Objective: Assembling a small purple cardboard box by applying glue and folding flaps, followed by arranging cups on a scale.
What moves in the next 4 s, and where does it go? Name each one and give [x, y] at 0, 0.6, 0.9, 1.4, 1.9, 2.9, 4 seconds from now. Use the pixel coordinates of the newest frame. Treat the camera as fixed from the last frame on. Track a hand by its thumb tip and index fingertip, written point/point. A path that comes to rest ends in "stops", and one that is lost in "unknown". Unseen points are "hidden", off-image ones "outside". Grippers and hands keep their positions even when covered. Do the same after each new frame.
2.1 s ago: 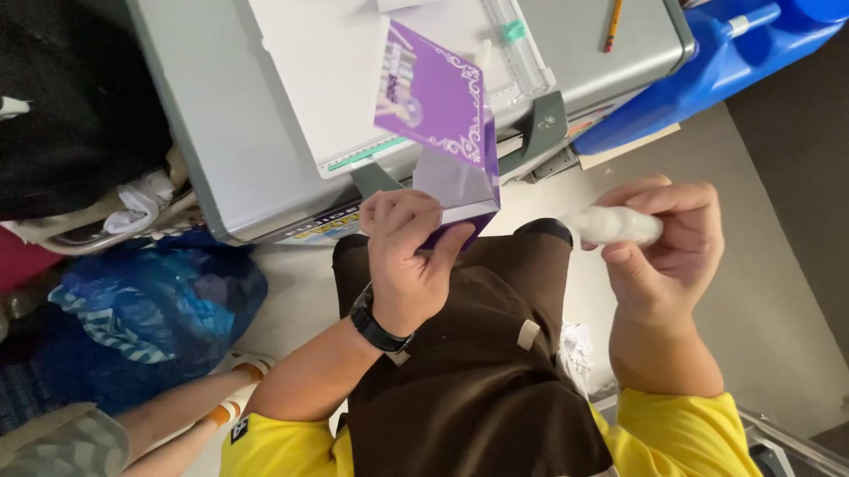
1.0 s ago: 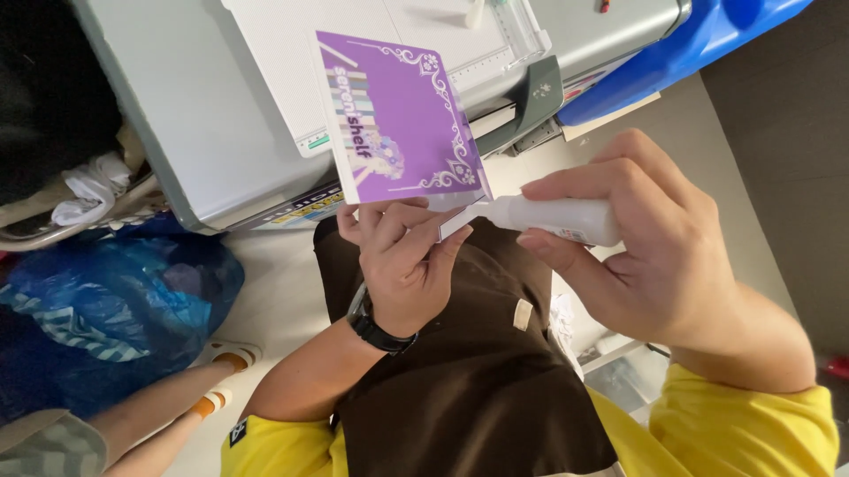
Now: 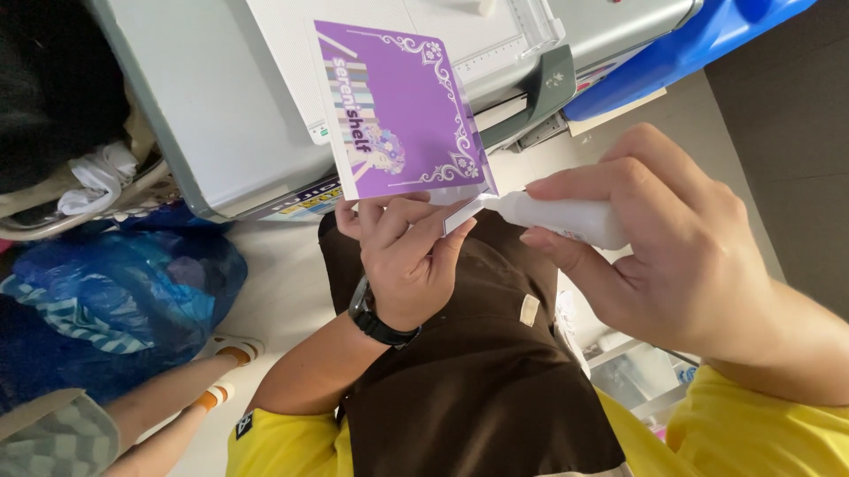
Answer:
purple cardboard box: [405, 126] [404, 126] [407, 124] [405, 122] [403, 121] [386, 124] [597, 138]
white glue bottle: [560, 217] [542, 229] [524, 230] [551, 210] [543, 214] [712, 91] hidden
left hand: [466, 212]/[466, 220] [464, 212]/[467, 215] [454, 219]/[468, 216] [463, 208]/[470, 214] [462, 206]/[468, 208] [455, 206]/[452, 220] [572, 260]/[574, 247]
right hand: [533, 231]/[548, 185] [517, 241]/[525, 196] [502, 244]/[511, 202] [528, 218]/[544, 179] [520, 226]/[538, 187] [738, 105]/[733, 101] [745, 308]/[773, 314]

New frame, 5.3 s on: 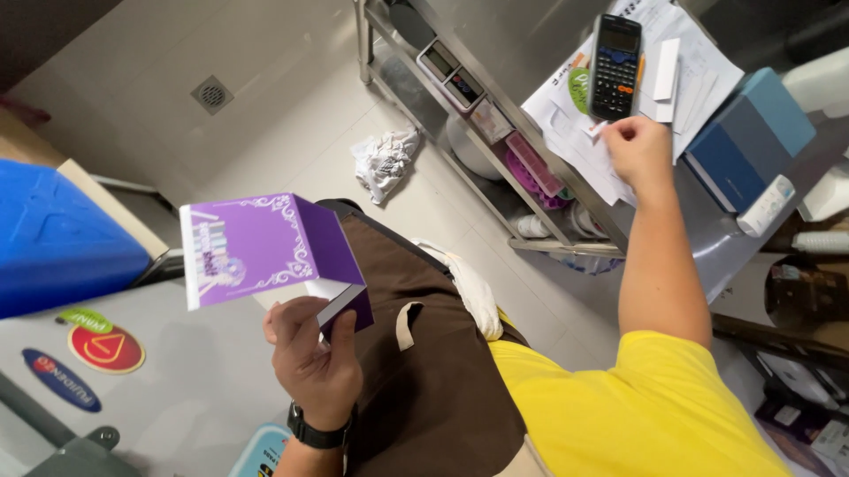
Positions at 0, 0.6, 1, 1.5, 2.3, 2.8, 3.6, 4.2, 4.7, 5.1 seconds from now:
purple cardboard box: [281, 258] [146, 397] outside outside outside outside outside outside outside outside
small white paper scrap: [596, 130] [447, 282] outside outside outside outside outside outside [267, 430] [335, 337]
left hand: [346, 311]/[341, 326] [269, 390]/[266, 396] outside outside outside outside outside outside outside [241, 472]/outside
right hand: [606, 127]/[606, 135] [314, 350]/[318, 362] outside outside outside outside outside outside [276, 430]/[278, 430] [342, 333]/[346, 338]

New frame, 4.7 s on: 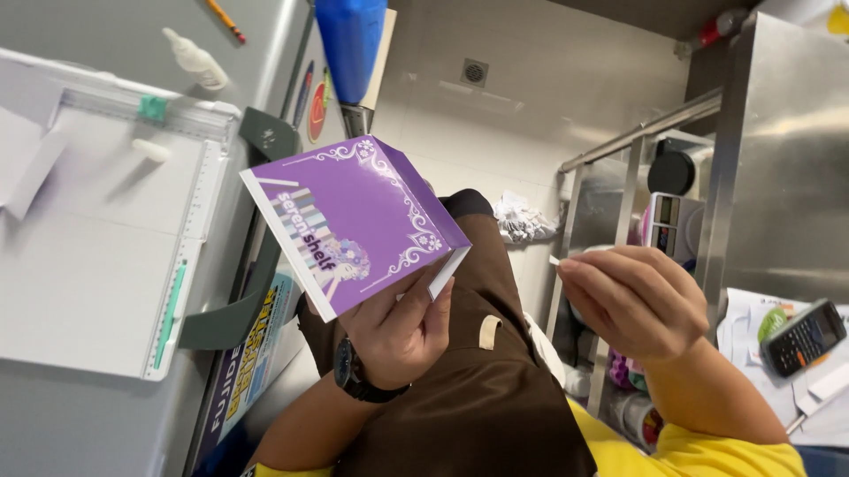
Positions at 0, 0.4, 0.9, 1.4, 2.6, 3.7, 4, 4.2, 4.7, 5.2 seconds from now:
purple cardboard box: [358, 228] [416, 196] [454, 211] [449, 217] [446, 197] [326, 267] outside outside outside outside
small white paper scrap: [554, 261] [606, 266] [540, 268] [544, 269] [764, 384] hidden hidden hidden hidden hidden
left hand: [445, 280]/[447, 259] [478, 265]/[455, 289] [511, 280]/[515, 268] [504, 286]/[513, 273] [478, 260]/[438, 282] [402, 338]/[389, 340] outside outside outside outside
right hand: [558, 267]/[567, 268] [609, 269]/[620, 273] [551, 283]/[552, 274] [562, 291]/[558, 274] [770, 386]/[760, 388] [678, 237]/[670, 234] [329, 167]/[319, 157] [225, 91]/[224, 38] [64, 151]/[23, 150] outside/[64, 434]

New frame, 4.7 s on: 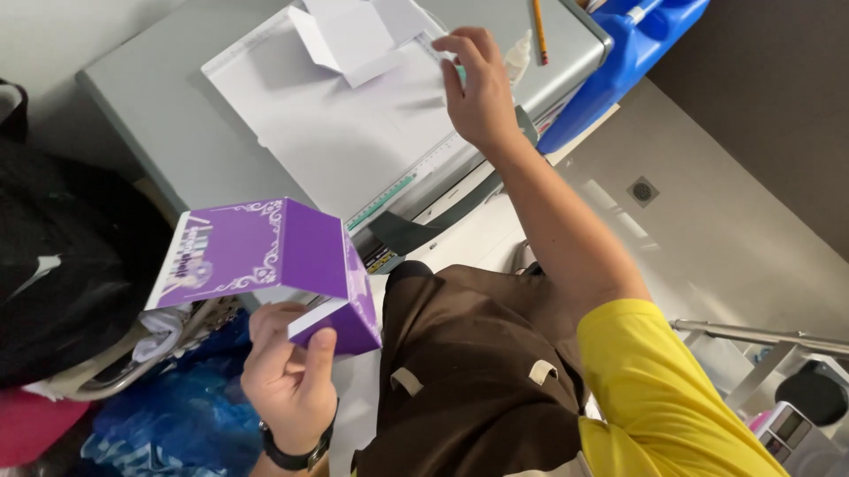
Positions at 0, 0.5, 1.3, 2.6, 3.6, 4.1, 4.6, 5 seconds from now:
purple cardboard box: [276, 268] [379, 277] [441, 320] [460, 305] [465, 304] [469, 304] [473, 299] [476, 295]
left hand: [330, 328]/[329, 335] [385, 340]/[377, 345] [464, 364]/[467, 355] [484, 364]/[469, 361] [488, 379]/[472, 357] [493, 377]/[479, 353] [496, 375]/[480, 349] [496, 369]/[484, 346]
right hand: [450, 61]/[436, 47] [413, 279]/[371, 215] [465, 353]/[435, 287] [489, 345]/[487, 337] [503, 371]/[488, 343] [507, 371]/[493, 343] [509, 370]/[496, 340] [508, 368]/[499, 340]

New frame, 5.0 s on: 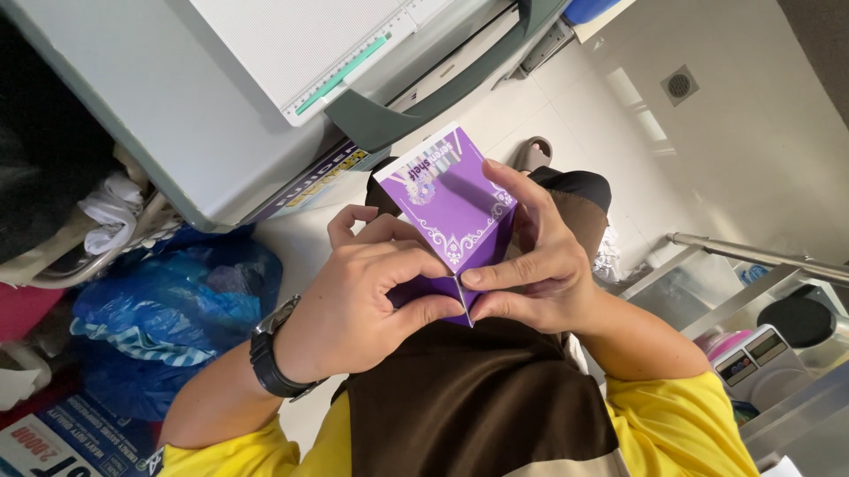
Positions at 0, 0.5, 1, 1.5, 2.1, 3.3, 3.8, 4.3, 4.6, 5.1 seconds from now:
purple cardboard box: [447, 219] [455, 215] [463, 213] [463, 213] [466, 214] [478, 218] [483, 220] stops
left hand: [464, 313]/[451, 284] [468, 310]/[454, 284] [472, 306]/[458, 280] [469, 291]/[469, 275] [470, 295]/[459, 272] [475, 302]/[456, 281] [477, 306]/[458, 282] stops
right hand: [479, 313]/[470, 281] [480, 310]/[474, 278] [482, 308]/[478, 278] [488, 291]/[480, 274] [486, 295]/[484, 280] [483, 319]/[486, 286] [485, 323]/[487, 289] [481, 322]/[486, 287] [483, 323]/[488, 288] [489, 320]/[494, 286]

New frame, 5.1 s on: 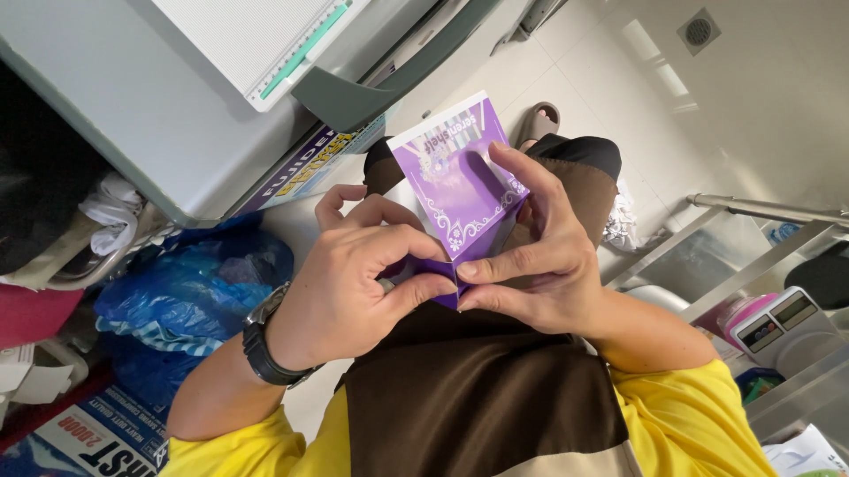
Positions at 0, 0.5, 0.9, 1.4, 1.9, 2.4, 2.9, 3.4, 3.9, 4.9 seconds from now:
purple cardboard box: [456, 199] [456, 196] [460, 199] [450, 197] [450, 202] [451, 206] [458, 207] [466, 206] [470, 203] [473, 197]
left hand: [458, 289]/[437, 268] [460, 283]/[440, 263] [462, 291]/[443, 273] [466, 290]/[446, 273] [464, 293]/[447, 276] [465, 298]/[449, 284] [471, 303]/[456, 282] [467, 305]/[457, 291] [475, 299]/[461, 284] [473, 289]/[462, 283]
right hand: [465, 306]/[467, 271] [469, 296]/[467, 269] [471, 305]/[471, 276] [469, 299]/[470, 273] [465, 302]/[468, 277] [465, 308]/[468, 281] [469, 310]/[473, 283] [471, 310]/[478, 286] [480, 298]/[485, 284] [474, 310]/[486, 283]

